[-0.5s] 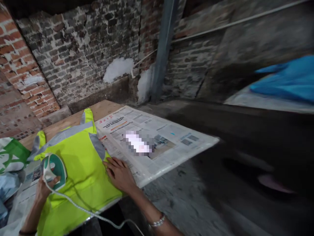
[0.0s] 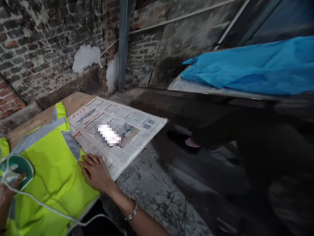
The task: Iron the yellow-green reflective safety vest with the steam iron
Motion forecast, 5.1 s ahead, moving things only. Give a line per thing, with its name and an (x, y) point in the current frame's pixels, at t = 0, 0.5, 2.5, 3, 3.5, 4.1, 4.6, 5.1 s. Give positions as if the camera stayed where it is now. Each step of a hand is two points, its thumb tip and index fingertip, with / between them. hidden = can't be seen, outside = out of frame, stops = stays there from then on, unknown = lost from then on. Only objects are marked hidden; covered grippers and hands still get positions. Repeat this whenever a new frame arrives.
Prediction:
white and teal steam iron: (26, 199) (32, 200) hidden (48, 163) (41, 176) (33, 195) (30, 197) (27, 199)
right hand: (83, 170)/(78, 164) (85, 171)/(79, 166) (88, 171)/(81, 165) (89, 172)/(83, 166) (90, 174)/(85, 167) (90, 173)/(85, 167) (91, 175)/(86, 168) (68, 171)/(67, 164)

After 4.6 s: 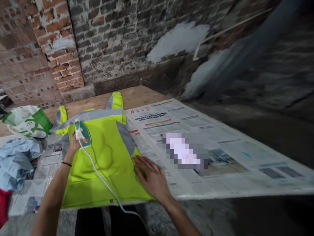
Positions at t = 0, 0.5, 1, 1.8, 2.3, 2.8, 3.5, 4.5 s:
white and teal steam iron: (80, 154) (78, 154) (74, 139) (80, 150) (83, 158) (88, 160) (110, 162) (102, 140)
right hand: (137, 169)/(132, 160) (115, 153)/(113, 146) (115, 148)/(115, 141) (116, 147)/(116, 141) (77, 154)/(82, 151) (98, 157)/(93, 153) (100, 158)/(107, 152) (95, 141)/(100, 134)

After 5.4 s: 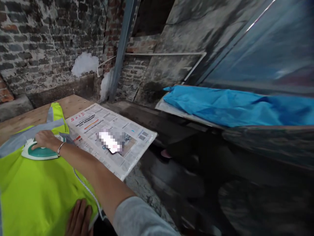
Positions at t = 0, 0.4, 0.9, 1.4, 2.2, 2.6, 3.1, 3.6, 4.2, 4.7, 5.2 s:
white and teal steam iron: (41, 150) (40, 180) (45, 192) (39, 165) (50, 169) (50, 152) (44, 190) (38, 161) (52, 212) (46, 160) (46, 156)
left hand: (86, 222)/(91, 208) (84, 221)/(89, 207) (82, 218)/(88, 208) (90, 223)/(90, 207) outside unknown
right hand: (33, 150)/(39, 143) (27, 183)/(39, 171) (31, 199)/(44, 184) (31, 165)/(39, 157) (35, 172)/(45, 160) (42, 153)/(48, 147) (33, 197)/(38, 182) (22, 164)/(33, 153) (37, 224)/(47, 200) (36, 164)/(41, 153) (38, 159)/(44, 150)

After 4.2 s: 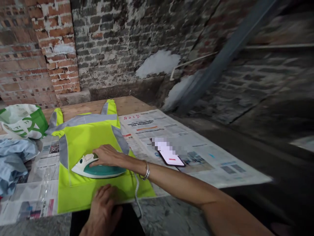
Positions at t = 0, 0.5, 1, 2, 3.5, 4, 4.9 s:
white and teal steam iron: (99, 167) (98, 134) (98, 132) (88, 130) (98, 128) (103, 161) (103, 140)
left hand: (114, 204)/(117, 196) (127, 206)/(124, 188) (128, 205)/(123, 187) unknown
right hand: (90, 167)/(96, 159) (91, 134)/(95, 128) (93, 131)/(97, 127) (81, 127)/(87, 123) (90, 126)/(97, 123) (96, 158)/(100, 151) (96, 140)/(101, 135)

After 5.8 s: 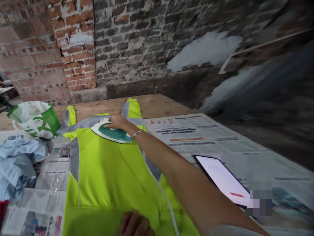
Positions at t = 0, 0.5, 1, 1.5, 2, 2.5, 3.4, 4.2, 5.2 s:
white and teal steam iron: (112, 132) (118, 181) (105, 148) (108, 154) (120, 168) (118, 128) (110, 162) (124, 173) (123, 174)
right hand: (103, 127)/(110, 124) (111, 179)/(115, 170) (94, 144)/(102, 139) (97, 152)/(106, 146) (109, 164)/(116, 154) (110, 125)/(116, 121) (101, 159)/(106, 150) (108, 165)/(112, 165) unknown

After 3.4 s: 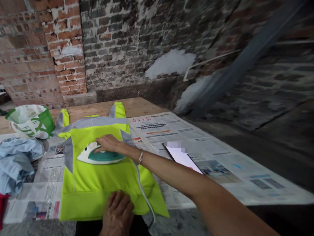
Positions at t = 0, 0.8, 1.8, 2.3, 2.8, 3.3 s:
white and teal steam iron: (101, 154) (113, 163) (112, 164) (112, 164) (104, 135) (111, 158)
right hand: (94, 152)/(98, 145) (100, 157)/(103, 157) unknown

